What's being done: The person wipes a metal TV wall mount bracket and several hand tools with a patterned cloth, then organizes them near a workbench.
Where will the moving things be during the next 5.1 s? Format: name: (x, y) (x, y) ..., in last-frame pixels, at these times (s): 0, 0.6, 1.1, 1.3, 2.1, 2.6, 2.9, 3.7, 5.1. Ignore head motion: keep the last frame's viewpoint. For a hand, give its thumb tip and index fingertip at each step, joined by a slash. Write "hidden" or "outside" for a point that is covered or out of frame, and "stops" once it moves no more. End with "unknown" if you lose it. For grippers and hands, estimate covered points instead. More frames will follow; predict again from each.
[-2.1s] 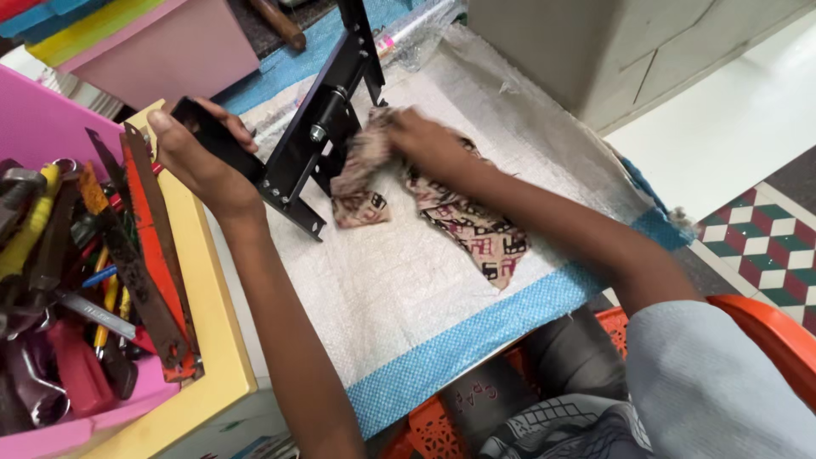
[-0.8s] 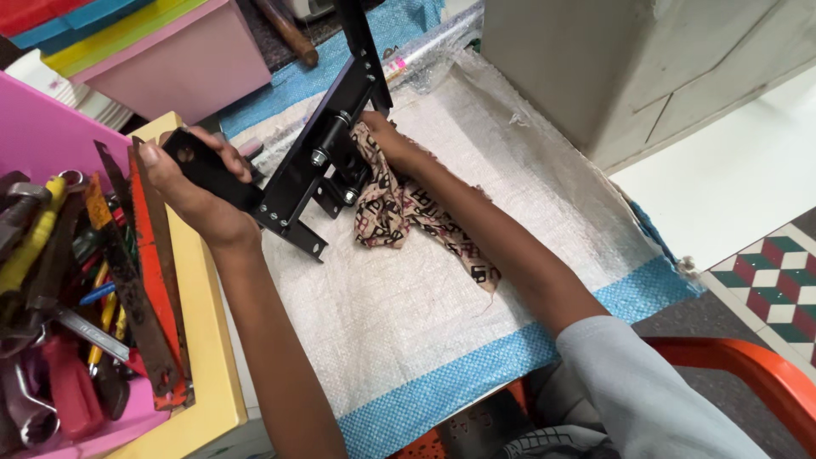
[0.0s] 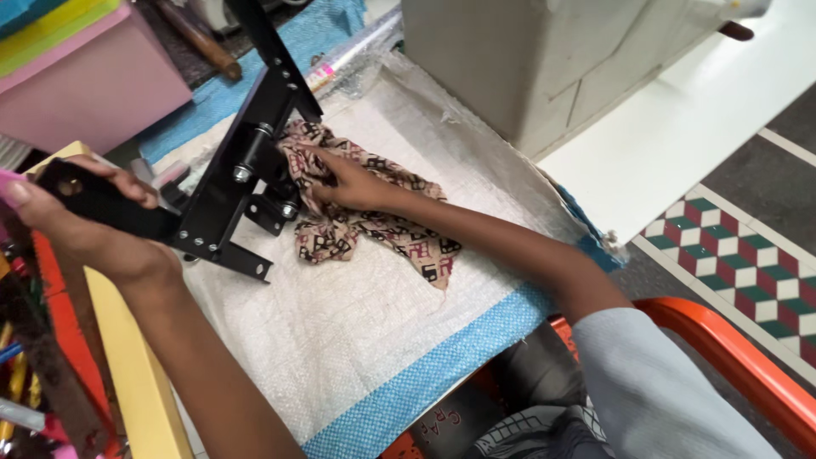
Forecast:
black metal TV mount bracket: (238, 163) (248, 159) (237, 157) (237, 157) (252, 155) (249, 155) (235, 160) (241, 156) (234, 143)
beige patterned cloth: (363, 214) (395, 191) (380, 182) (378, 197) (386, 198) (379, 193) (384, 196) (397, 192) (92, 185)
left hand: (20, 212)/(115, 197) (24, 203)/(122, 189) (9, 207)/(107, 189) (12, 205)/(109, 189) (32, 201)/(122, 188) (35, 199)/(125, 192) outside/(97, 190) (12, 206)/(102, 188) outside/(54, 116)
right hand: (310, 189)/(296, 143) (347, 106)/(338, 87) (308, 115)/(307, 93) (307, 97)/(311, 98) (309, 108)/(308, 101) (309, 97)/(313, 89) (317, 130)/(306, 116) (352, 128)/(343, 121) (124, 227)/(92, 195)

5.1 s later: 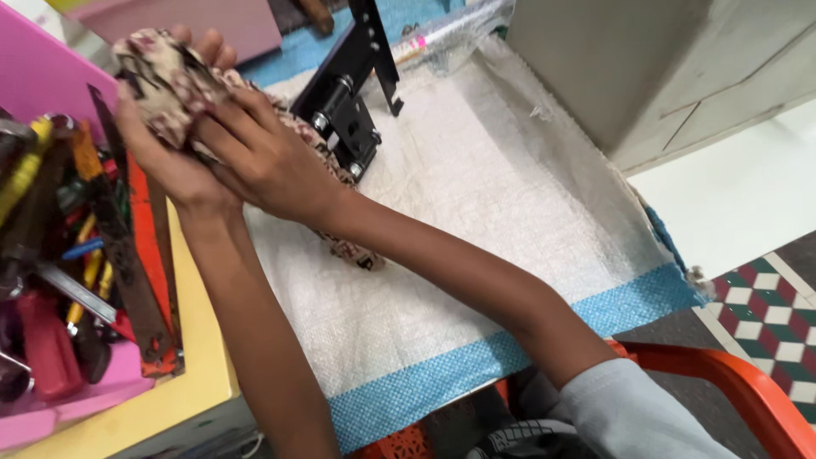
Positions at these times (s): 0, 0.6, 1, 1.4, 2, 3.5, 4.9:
black metal TV mount bracket: (331, 96) (322, 111) (335, 98) (327, 137) (320, 116) (319, 118) (334, 98)
beige patterned cloth: (198, 108) (328, 200) (296, 188) (326, 188) (395, 197) (390, 182) (414, 144)
left hand: (111, 91)/(178, 35) (143, 83)/(202, 72) (150, 86)/(205, 98) (166, 87)/(224, 97) (179, 69)/(234, 75) (186, 69)/(236, 90) (184, 84)/(224, 103)
right hand: (215, 156)/(197, 118) (328, 229)/(312, 217) (262, 163)/(270, 139) (308, 89)/(321, 68) (376, 68)/(382, 39) (340, 226)/(326, 213) (364, 201)/(342, 185)

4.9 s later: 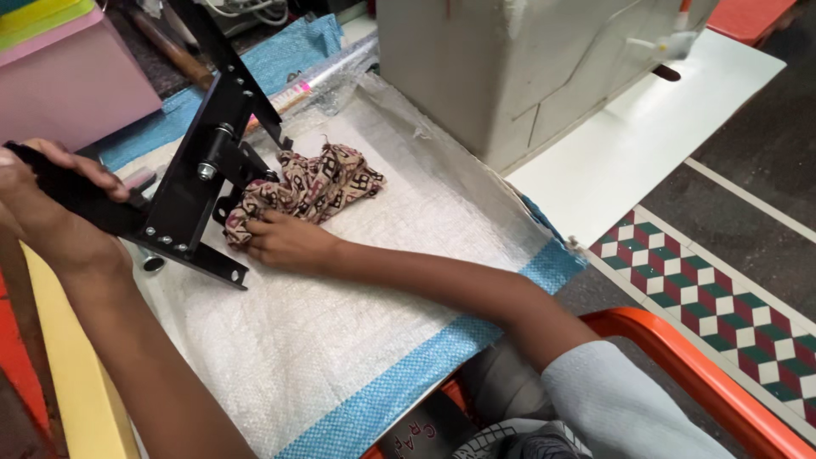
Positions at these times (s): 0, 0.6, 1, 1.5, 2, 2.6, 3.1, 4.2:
black metal TV mount bracket: (201, 162) (184, 171) (192, 172) (174, 171) (219, 163) (202, 185) (201, 192) (240, 189)
beige patterned cloth: (303, 189) (315, 170) (294, 179) (309, 173) (303, 195) (260, 237) (279, 162) (298, 117)
left hand: (12, 179)/(72, 189) (56, 182)/(97, 186) outside/(57, 200) outside/(28, 203) outside/(84, 188) (44, 183)/(98, 195) (87, 180)/(136, 197) (196, 196)/(161, 181)
right hand: (266, 254)/(238, 244) (287, 222)/(280, 196) (253, 179)/(238, 167) (273, 190)/(252, 165) (202, 200)/(187, 164) (173, 194)/(162, 175) (220, 87)/(198, 67) (186, 36)/(221, 5)

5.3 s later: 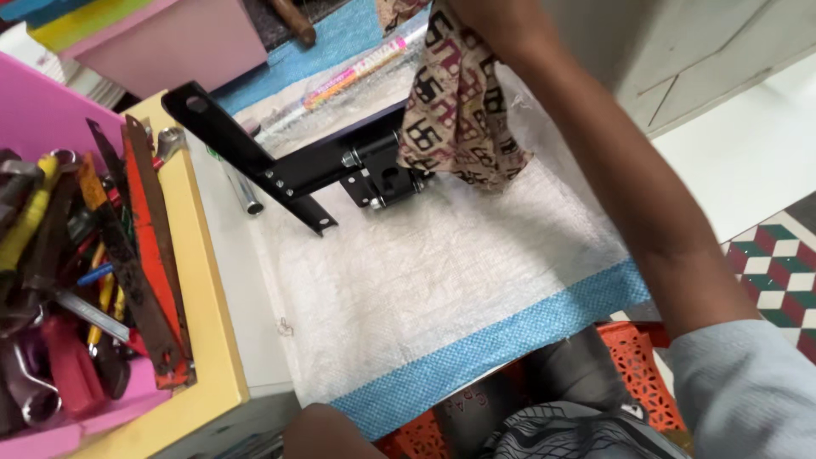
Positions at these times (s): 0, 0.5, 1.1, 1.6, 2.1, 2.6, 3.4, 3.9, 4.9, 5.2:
black metal TV mount bracket: hidden hidden (334, 150) (414, 124) (400, 151) (415, 192) (436, 226) (391, 209) (401, 205) (402, 204)
beige patterned cloth: hidden hidden (440, 111) (422, 207) (440, 206) (479, 188) (510, 261) (457, 253) (493, 260) (497, 263)
left hand: (191, 220)/(189, 206) (65, 289)/(64, 267) (182, 77)/(184, 85) (222, 70)/(252, 65) (213, 84)/(271, 110) (282, 165)/(316, 190) (445, 346)/(435, 332) (314, 192)/(286, 177) (357, 238)/(330, 202) (357, 224)/(351, 203)

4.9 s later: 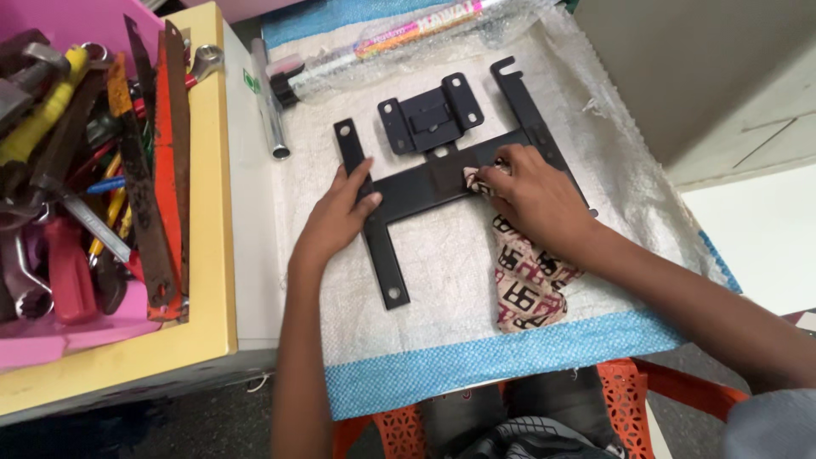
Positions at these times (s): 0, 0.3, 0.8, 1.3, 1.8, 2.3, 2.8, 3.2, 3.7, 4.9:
beige patterned cloth: (525, 265) (529, 270) (529, 275) (539, 213) (536, 213) (533, 210) (533, 215) (537, 219) (536, 219) (522, 250)
left hand: (385, 202)/(365, 156) (388, 187)/(387, 163) (420, 211)/(432, 187) (422, 206)/(422, 198) (410, 208)/(419, 197) (414, 209)/(419, 202) (415, 210)/(420, 199) (415, 216)/(428, 201) (410, 203)/(418, 192) (416, 201)/(420, 197)
right hand: (495, 199)/(485, 174) (488, 205)/(466, 168) (492, 206)/(474, 176) (558, 113)/(560, 83) (553, 119)/(552, 88) (549, 121)/(548, 88) (545, 127)/(545, 96) (551, 127)/(553, 96) (548, 129)/(552, 92) (510, 167)/(500, 139)

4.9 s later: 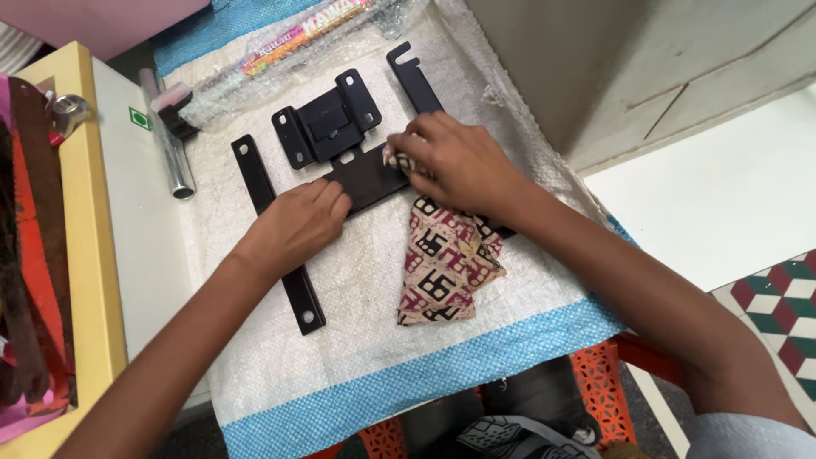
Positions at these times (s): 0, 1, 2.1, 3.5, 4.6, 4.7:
left hand: (326, 217)/(329, 212) (317, 232)/(337, 211) (333, 222)/(331, 212) (335, 224)/(330, 210) (316, 208)/(322, 194) (314, 206)/(322, 193)
right hand: (414, 167)/(397, 139) (408, 184)/(394, 156) (406, 187)/(388, 159) (406, 184)/(389, 158) (407, 191)/(384, 166) (406, 186)/(384, 163)

